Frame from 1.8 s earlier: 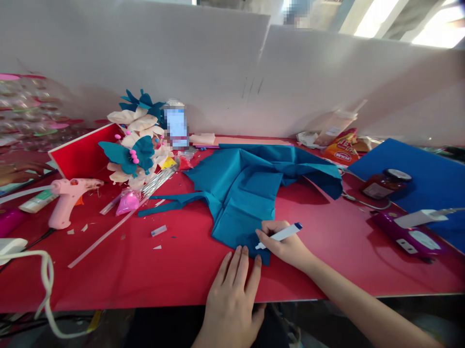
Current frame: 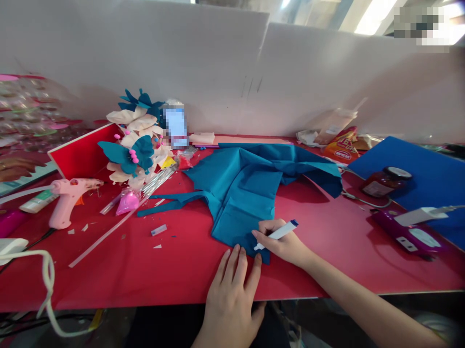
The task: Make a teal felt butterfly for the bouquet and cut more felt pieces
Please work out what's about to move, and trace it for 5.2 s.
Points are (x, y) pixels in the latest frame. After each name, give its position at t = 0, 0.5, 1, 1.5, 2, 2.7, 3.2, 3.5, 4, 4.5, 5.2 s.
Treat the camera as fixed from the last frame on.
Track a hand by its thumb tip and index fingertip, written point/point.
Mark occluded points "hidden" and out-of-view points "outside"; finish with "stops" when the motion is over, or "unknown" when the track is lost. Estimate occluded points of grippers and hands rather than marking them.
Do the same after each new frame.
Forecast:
white marker with blue end: (277, 235) (270, 229) (258, 227) (257, 229) (255, 228) (257, 227) (255, 227) (257, 228) (261, 226) (264, 221) (292, 190)
left hand: (265, 294)/(260, 255) (266, 296)/(260, 256) (266, 297)/(260, 252) (240, 273)/(261, 250) (240, 270)/(260, 250) (243, 274)/(262, 251) (242, 273)/(263, 252) (241, 273)/(262, 252) (239, 273)/(261, 251) (243, 275)/(262, 251) (261, 295)/(264, 269)
right hand: (250, 232)/(270, 244) (245, 233)/(264, 237) (237, 238)/(257, 237) (235, 239)/(253, 241) (235, 241)/(252, 240) (238, 238)/(257, 236) (235, 240)/(251, 237) (238, 238)/(257, 237) (247, 237)/(264, 232) (247, 227)/(265, 228) (280, 174)/(271, 189)

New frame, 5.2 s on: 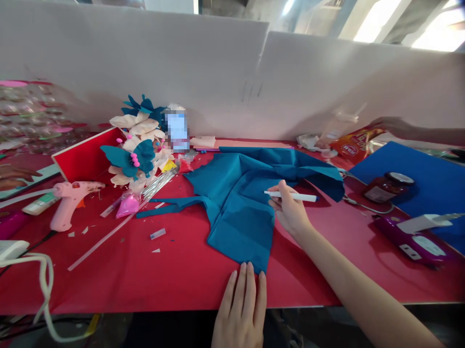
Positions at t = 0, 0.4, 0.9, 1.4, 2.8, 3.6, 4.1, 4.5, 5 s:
white marker with blue end: (291, 195) (275, 204) (266, 216) (231, 222) (333, 281) (217, 283) (197, 249) (172, 230) (169, 230)
small translucent marker cap: (158, 234) (158, 234) (158, 234) (158, 234) (154, 241) (164, 279) (169, 270) (169, 244) (166, 246)
left hand: (260, 303)/(263, 275) (261, 305)/(266, 278) (261, 303)/(266, 277) (261, 302)/(265, 277) (163, 238)/(160, 239) (163, 283)/(165, 276) (170, 273)/(179, 262) (170, 247)/(177, 244) (156, 224)/(163, 195)
right hand: (279, 180)/(270, 194) (263, 195)/(257, 203) (249, 213)/(257, 218) (215, 223)/(233, 226) (330, 266)/(315, 263) (219, 260)/(216, 283) (181, 235)/(201, 255) (153, 232)/(169, 239) (157, 226)/(167, 239)

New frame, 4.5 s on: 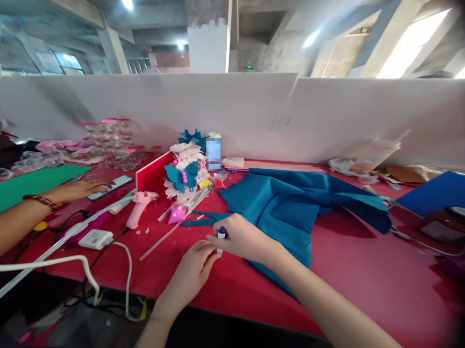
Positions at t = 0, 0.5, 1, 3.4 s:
large teal felt sheet: (283, 209) (283, 209) (283, 209) (307, 172)
white marker with blue end: (221, 240) (219, 239) hidden (194, 209)
small translucent marker cap: (219, 251) (217, 253) hidden (196, 197)
left hand: (217, 254)/(221, 253) (218, 231)/(218, 209) (226, 224)/(243, 223) (216, 253)/(200, 228)
right hand: (210, 238)/(223, 246) (210, 234)/(216, 247) (214, 235)/(215, 246) (355, 231)/(309, 221)

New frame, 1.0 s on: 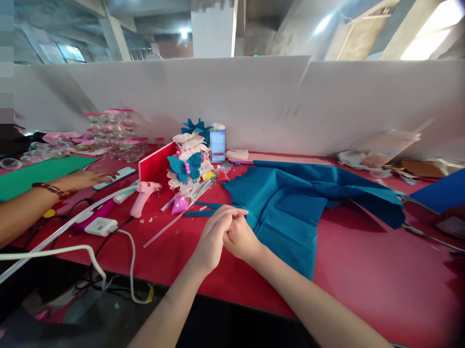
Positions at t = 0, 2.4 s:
large teal felt sheet: (288, 202) (317, 160)
left hand: (229, 212)/(246, 212) (218, 242)/(202, 216)
right hand: (216, 224)/(217, 235) (369, 221)/(318, 210)

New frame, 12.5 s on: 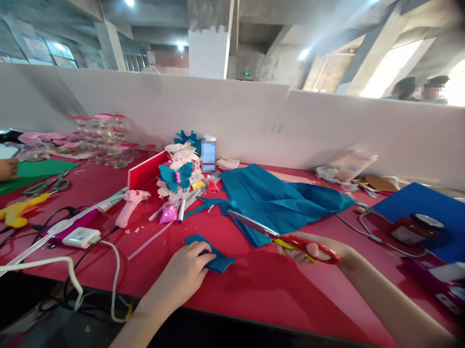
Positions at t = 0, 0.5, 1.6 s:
scissors with red and yellow handles: (280, 239) (268, 206) (282, 206)
small rectangular teal felt piece: (211, 254) (238, 208) (237, 209)
left hand: (203, 261)/(218, 258) (238, 215)/(250, 200) (230, 216)/(234, 211)
right hand: (314, 249)/(283, 258) (252, 205)/(258, 212) (257, 209)/(268, 211)

